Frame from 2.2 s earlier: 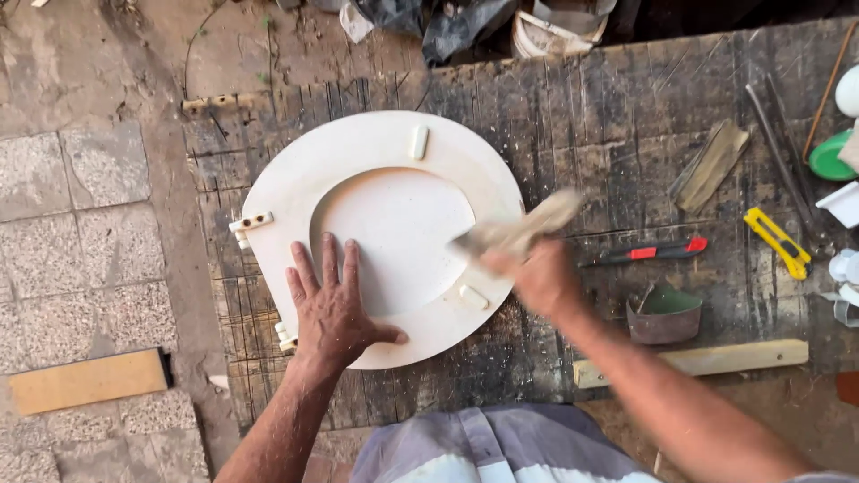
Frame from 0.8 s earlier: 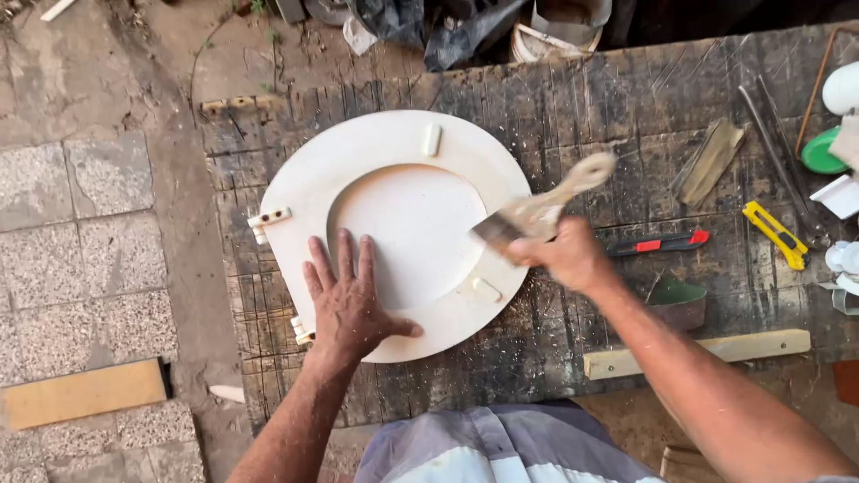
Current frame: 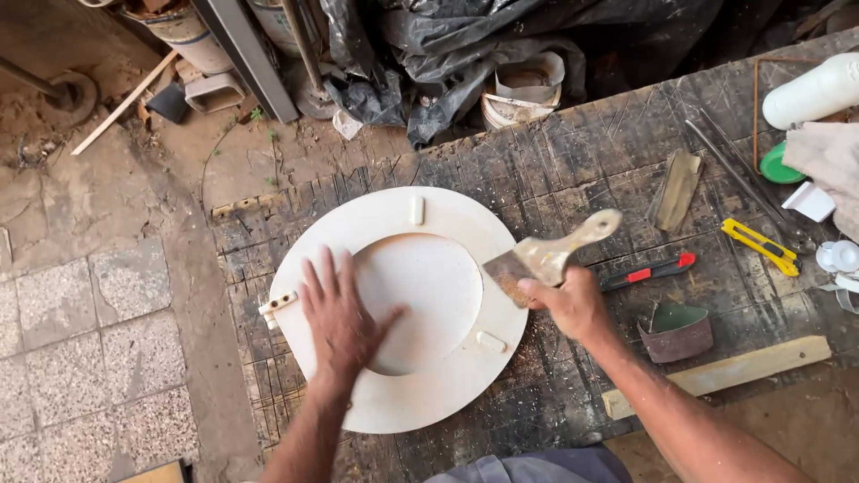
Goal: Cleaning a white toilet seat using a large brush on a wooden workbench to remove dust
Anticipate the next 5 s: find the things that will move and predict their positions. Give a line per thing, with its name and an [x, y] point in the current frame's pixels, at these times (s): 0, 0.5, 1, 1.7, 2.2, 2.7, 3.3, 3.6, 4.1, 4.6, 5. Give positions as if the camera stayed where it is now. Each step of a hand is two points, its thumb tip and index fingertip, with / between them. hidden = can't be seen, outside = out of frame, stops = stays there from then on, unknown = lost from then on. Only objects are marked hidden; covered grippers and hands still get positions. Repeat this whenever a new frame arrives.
white toilet seat with lid: [401, 306] [404, 310] [437, 336] stops
wide scraper with wooden handle: [549, 255] [575, 237] [568, 202] [526, 211] [557, 217] [520, 205] [551, 195] [539, 194] [526, 188] [519, 182] [537, 183]
left hand: [406, 312]/[346, 252] [374, 259]/[311, 246] [388, 315]/[325, 326] [400, 286]/[352, 282] stops
right hand: [520, 284]/[531, 293] [534, 255]/[550, 249] [528, 228]/[541, 216] [488, 233]/[496, 244] [511, 238]/[514, 253] [478, 225]/[485, 248] [510, 220]/[516, 230] [501, 207]/[508, 231] [483, 215]/[489, 233] [478, 205]/[490, 225] [493, 206]/[499, 221]

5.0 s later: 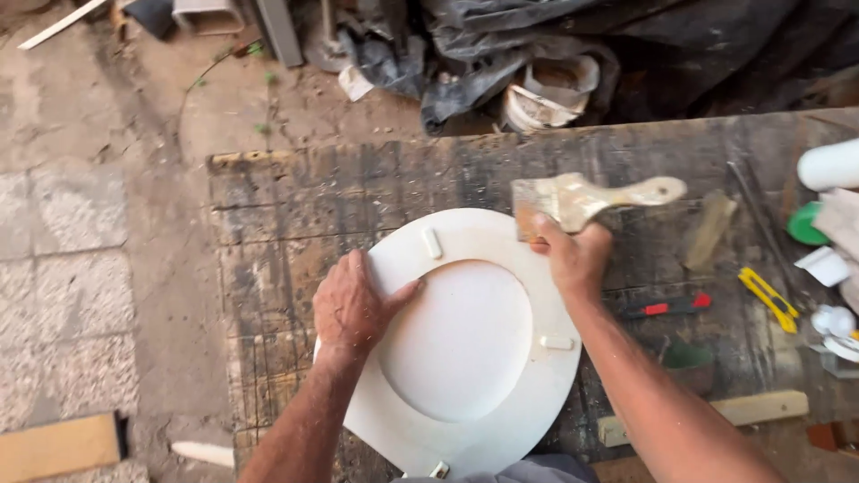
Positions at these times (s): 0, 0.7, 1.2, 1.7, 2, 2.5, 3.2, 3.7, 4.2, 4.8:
white toilet seat with lid: [451, 346] [451, 344] [450, 345] [451, 345] [452, 346] [456, 344] [523, 349] [531, 355] stops
wide scraper with wooden handle: [588, 201] [587, 219] [553, 216] [593, 241] [597, 248] [549, 214] [554, 220] [565, 210] [517, 240] [517, 228]
left hand: [417, 283]/[365, 268] [418, 283]/[364, 267] [418, 284]/[363, 269] [419, 283]/[365, 267] [420, 283]/[366, 269] [421, 283]/[365, 269] [457, 352]/[406, 366] [459, 364]/[399, 329] [460, 363]/[396, 318] [461, 362]/[396, 317]
right hand: [535, 216]/[537, 233] [535, 234]/[543, 248] [503, 236]/[507, 258] [533, 253]/[530, 276] [543, 260]/[544, 275] [506, 232]/[508, 245] [509, 244]/[509, 250] [525, 232]/[537, 249] [483, 266]/[495, 281] [494, 250]/[503, 270]

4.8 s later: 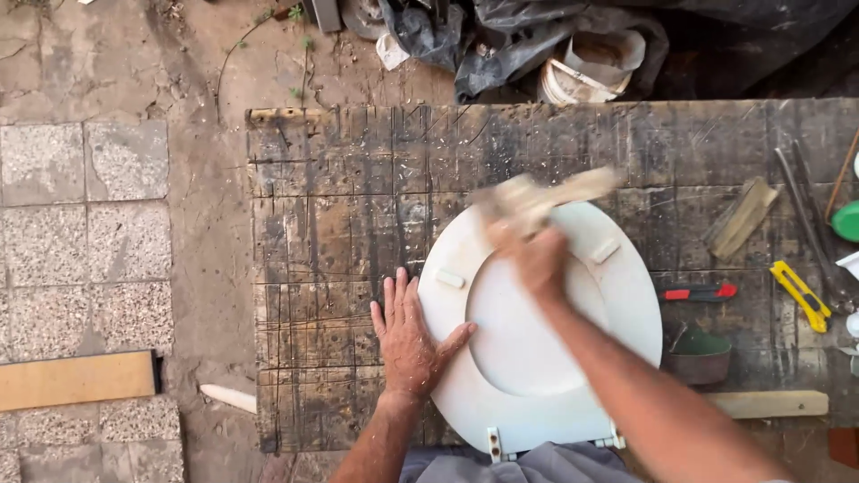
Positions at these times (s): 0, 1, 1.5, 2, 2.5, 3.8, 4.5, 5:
wide scraper with wooden handle: [538, 203] [516, 200] [547, 180] [515, 183] [512, 182] [614, 182] [623, 190] [559, 195]
right hand: [514, 223]/[520, 243] [493, 221]/[502, 217] [500, 212]/[509, 210] [487, 219]/[493, 222] [485, 215]/[493, 218] [553, 217]/[564, 213] [563, 224]/[571, 229] [521, 224]/[536, 226]

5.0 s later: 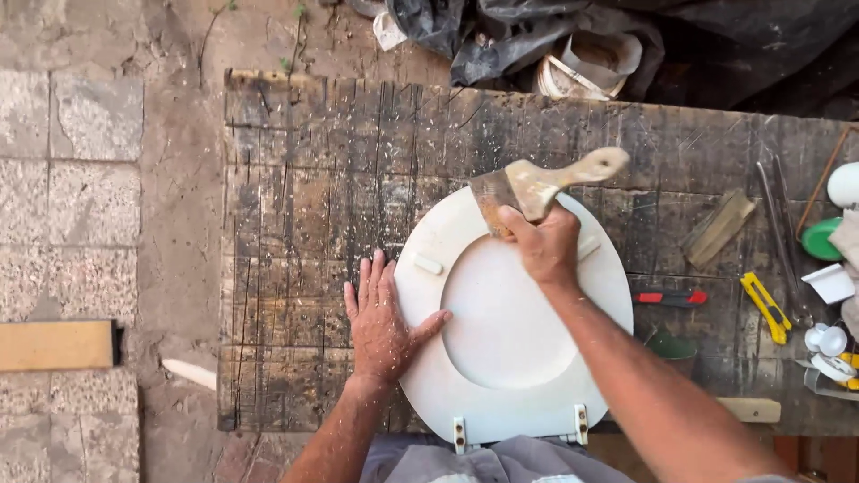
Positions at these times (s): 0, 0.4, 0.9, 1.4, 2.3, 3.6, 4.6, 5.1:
wide scraper with wooden handle: [544, 185] [545, 177] [519, 190] [551, 170] [526, 176] [549, 166] [467, 198] [459, 199]
right hand: [504, 212]/[518, 216] [503, 215]/[511, 203] [497, 216]/[505, 215] [501, 211]/[506, 214] [480, 215]/[487, 212] [500, 208]/[505, 211] [442, 218]/[454, 219] [434, 231]/[441, 225]

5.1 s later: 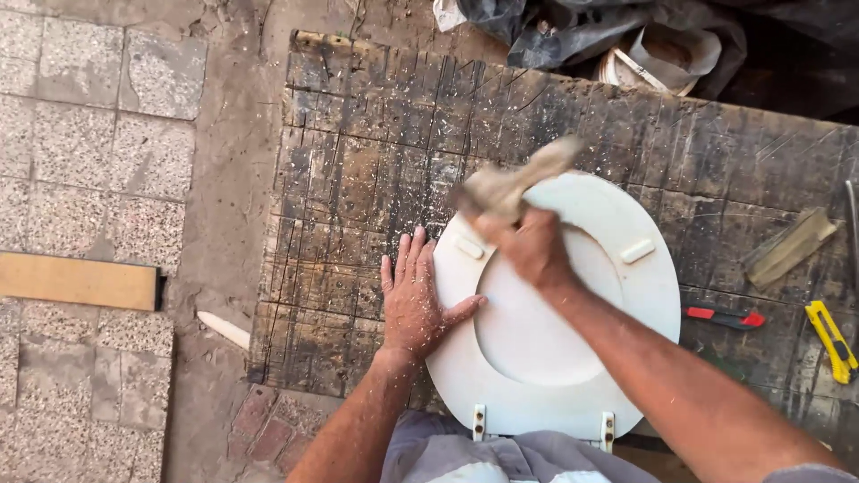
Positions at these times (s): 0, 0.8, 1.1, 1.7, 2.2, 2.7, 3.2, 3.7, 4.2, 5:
wide scraper with wooden handle: [511, 184] [545, 182] [525, 203] [529, 204] [652, 147] [544, 153] [628, 132] [540, 168] [606, 152] [513, 175]
left hand: [484, 300]/[433, 240] [484, 300]/[433, 242] [484, 299]/[432, 240] [485, 301]/[432, 240] [476, 309]/[433, 239] [476, 315]/[428, 240] [476, 315]/[429, 239] [477, 317]/[427, 241] stops
right hand: [482, 213]/[489, 208] [509, 218]/[514, 224] [505, 223]/[509, 226] [505, 233]/[518, 236] [583, 168]/[588, 174] [512, 180]/[518, 196] [550, 168]/[553, 186] [503, 191]/[513, 214] [536, 182]/[541, 192] [492, 202]/[498, 200]

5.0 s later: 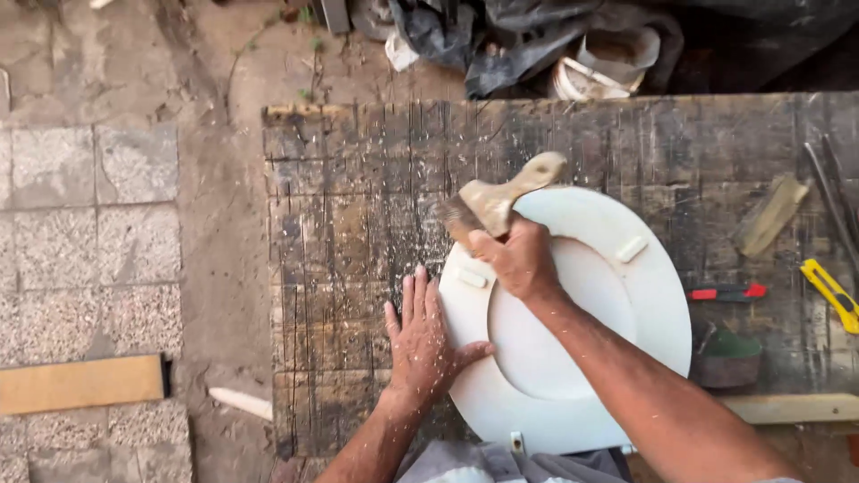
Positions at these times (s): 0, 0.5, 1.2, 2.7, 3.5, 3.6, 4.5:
wide scraper with wooden handle: [498, 200] [522, 171] [542, 217] [581, 210] [607, 207] [615, 204] [577, 159]
right hand: [483, 229]/[489, 226] [483, 225]/[490, 224] [505, 246]/[504, 218] [549, 228]/[561, 230] [560, 229]/[573, 222] [571, 223]/[581, 219] [529, 193]/[534, 197]

